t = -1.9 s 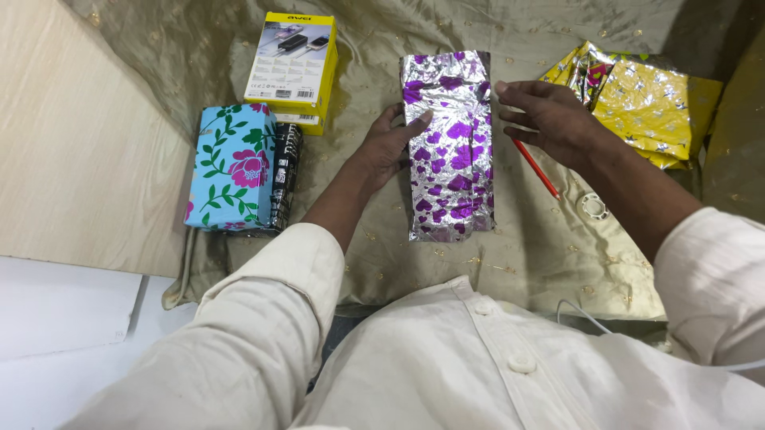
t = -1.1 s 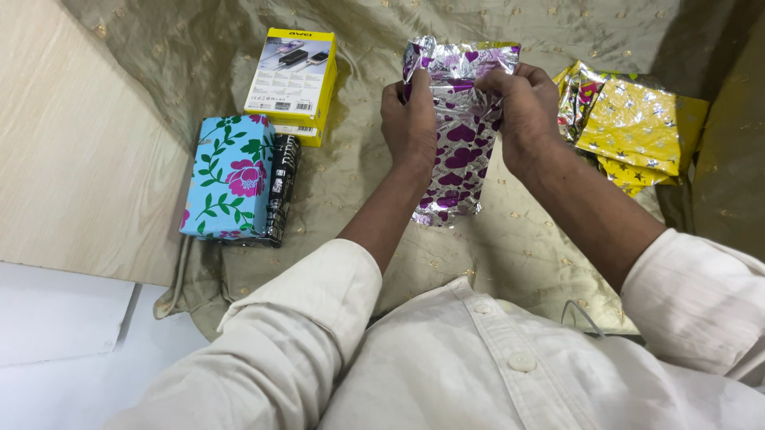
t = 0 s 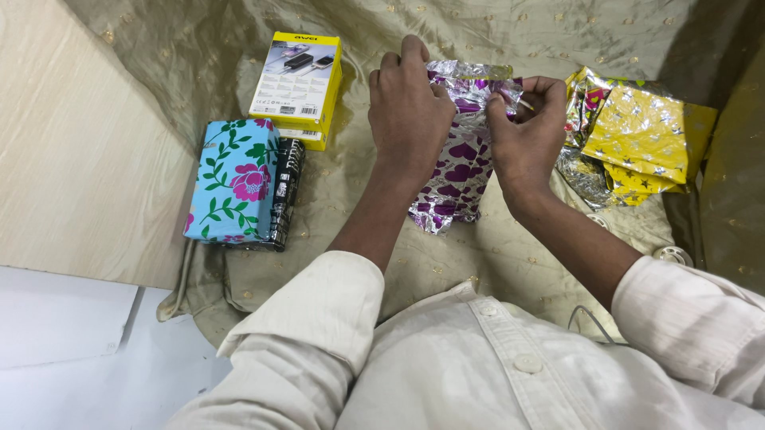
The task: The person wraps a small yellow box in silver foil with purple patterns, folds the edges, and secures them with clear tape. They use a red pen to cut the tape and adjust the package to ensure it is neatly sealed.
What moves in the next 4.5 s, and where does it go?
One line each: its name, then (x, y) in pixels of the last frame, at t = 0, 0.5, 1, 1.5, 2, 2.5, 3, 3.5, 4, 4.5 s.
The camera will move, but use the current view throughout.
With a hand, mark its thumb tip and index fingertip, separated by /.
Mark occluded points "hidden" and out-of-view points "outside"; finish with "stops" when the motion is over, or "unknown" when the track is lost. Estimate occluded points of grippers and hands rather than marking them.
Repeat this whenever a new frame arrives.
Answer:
box wrapped in silver foil with purple hearts: (463, 146) (461, 150) (454, 156) (462, 141) (460, 129) (461, 127) (460, 122) (458, 128) (460, 137) (458, 138)
left hand: (431, 88)/(418, 55) (457, 85)/(429, 62) (441, 107)/(426, 67) (440, 92)/(428, 86) (441, 84)/(402, 60) (440, 81)/(425, 85) (436, 75)/(421, 71) (449, 71)/(444, 49) (448, 94)/(441, 78) (448, 103)/(433, 89)
right hand: (492, 96)/(521, 85) (497, 103)/(537, 81) (505, 110)/(522, 84) (511, 94)/(529, 60) (503, 94)/(545, 55) (496, 89)/(550, 42) (511, 88)/(529, 44) (503, 82)/(513, 73) (509, 81)/(513, 78) (504, 98)/(510, 81)

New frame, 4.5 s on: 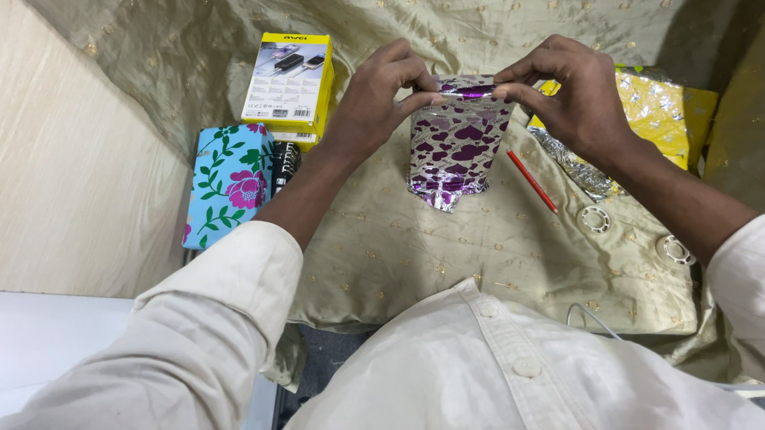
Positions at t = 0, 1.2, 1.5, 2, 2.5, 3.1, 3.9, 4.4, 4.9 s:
small roll of clear tape: (594, 219) hidden hidden hidden hidden (529, 139) (534, 136) (538, 133) (533, 139)
left hand: (442, 105)/(427, 92) (446, 87)/(431, 91) (445, 101)/(437, 82) (447, 104)/(437, 85) (450, 109)/(439, 90) (452, 115)/(492, 85) (446, 102)/(441, 74) (473, 96)/(502, 70) (493, 112)/(506, 80)
right hand: (499, 96)/(504, 79) (503, 101)/(504, 97) (506, 102)/(508, 98) (556, 145)/(568, 142) (576, 203)/(593, 201) (544, 121)/(542, 118) (520, 116)/(528, 107) (514, 129)/(523, 117) (511, 145)/(516, 133)

